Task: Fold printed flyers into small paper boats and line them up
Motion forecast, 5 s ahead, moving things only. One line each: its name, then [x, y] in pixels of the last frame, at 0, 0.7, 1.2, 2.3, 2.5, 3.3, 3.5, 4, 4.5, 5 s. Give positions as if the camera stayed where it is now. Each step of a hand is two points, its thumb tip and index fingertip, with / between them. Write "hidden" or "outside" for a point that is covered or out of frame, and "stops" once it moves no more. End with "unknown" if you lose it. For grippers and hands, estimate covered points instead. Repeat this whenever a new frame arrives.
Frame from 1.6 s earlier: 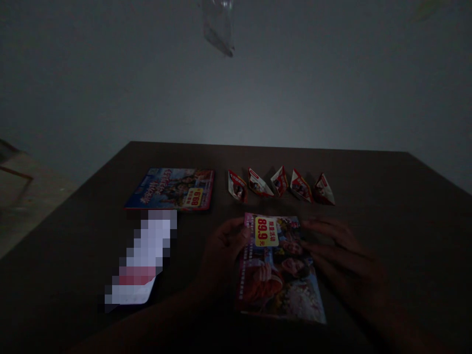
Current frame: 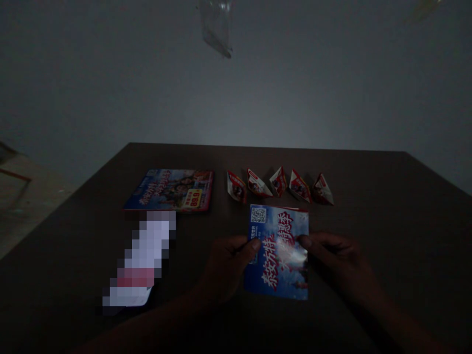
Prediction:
colorful printed flyer: [277, 252] [279, 256] [282, 259] [273, 246] [273, 245] [274, 267] [274, 267] [268, 262] stops
left hand: [260, 242]/[248, 264] [263, 245]/[249, 267] [264, 248]/[251, 271] [254, 234]/[250, 254] [253, 232]/[247, 253] [270, 272]/[280, 261] [278, 283]/[291, 269] [269, 276]/[281, 265] [269, 276]/[280, 268] [268, 277]/[279, 270]
right hand: [301, 242]/[298, 248] [306, 237]/[301, 239] [312, 234]/[305, 235] [306, 239]/[302, 229] [305, 242]/[301, 232] [294, 254]/[290, 254] [294, 255]/[290, 256] [285, 258]/[281, 257] [288, 272]/[278, 245] [291, 295]/[279, 226]

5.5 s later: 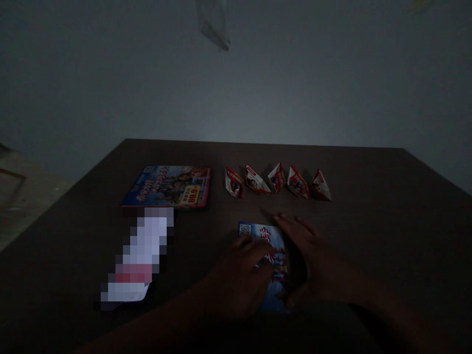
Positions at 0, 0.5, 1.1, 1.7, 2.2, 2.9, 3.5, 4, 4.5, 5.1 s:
colorful printed flyer: [267, 265] [260, 251] [261, 250] [255, 239] [254, 236] [275, 224] [277, 231] [301, 232] [280, 284] [282, 284]
left hand: [270, 280]/[277, 273] [261, 265]/[271, 258] [263, 266]/[271, 258] [269, 279]/[273, 251] [268, 268]/[275, 263] [259, 277]/[260, 243] [260, 255]/[266, 266] [259, 257]/[257, 281] [276, 267]/[277, 254] [278, 270]/[285, 273]
right hand: [291, 304]/[278, 220] [279, 268]/[272, 233] [287, 306]/[273, 220] [283, 269]/[275, 224] [286, 249]/[276, 238] [302, 241]/[300, 240] [302, 248]/[294, 254] [335, 236]/[331, 259] [303, 270]/[303, 290] [302, 273]/[307, 301]

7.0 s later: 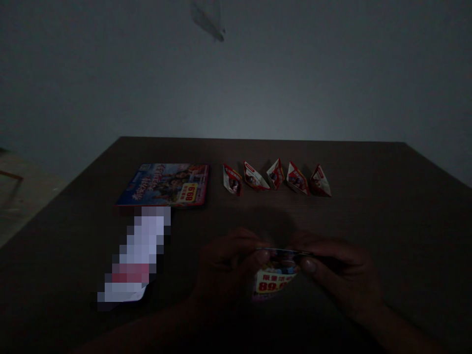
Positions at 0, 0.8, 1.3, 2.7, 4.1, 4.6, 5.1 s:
colorful printed flyer: [275, 271] [273, 273] [273, 273] [273, 276] [279, 253] [279, 256] [276, 272]
left hand: [267, 255]/[274, 259] [266, 252]/[270, 260] [267, 258]/[274, 266] [262, 249]/[267, 258] [275, 285]/[288, 294] [274, 281]/[284, 281] [276, 270]/[286, 269]
right hand: [303, 263]/[299, 253] [305, 261]/[296, 265] [304, 257]/[297, 255] [297, 259]/[294, 267] [295, 282]/[283, 275] [299, 275]/[287, 266] [297, 272]/[283, 266]

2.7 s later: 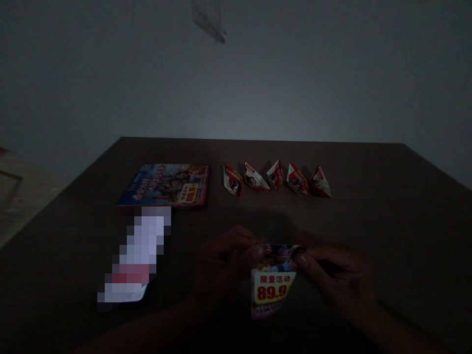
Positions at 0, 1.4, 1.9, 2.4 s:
colorful printed flyer: [273, 277] [279, 254] [279, 256] [276, 273]
left hand: [262, 250]/[267, 259] [275, 285]/[288, 295] [274, 282]/[284, 282] [276, 271]/[286, 270]
right hand: [297, 260]/[294, 268] [295, 283]/[283, 276] [299, 276]/[287, 267] [297, 273]/[283, 267]

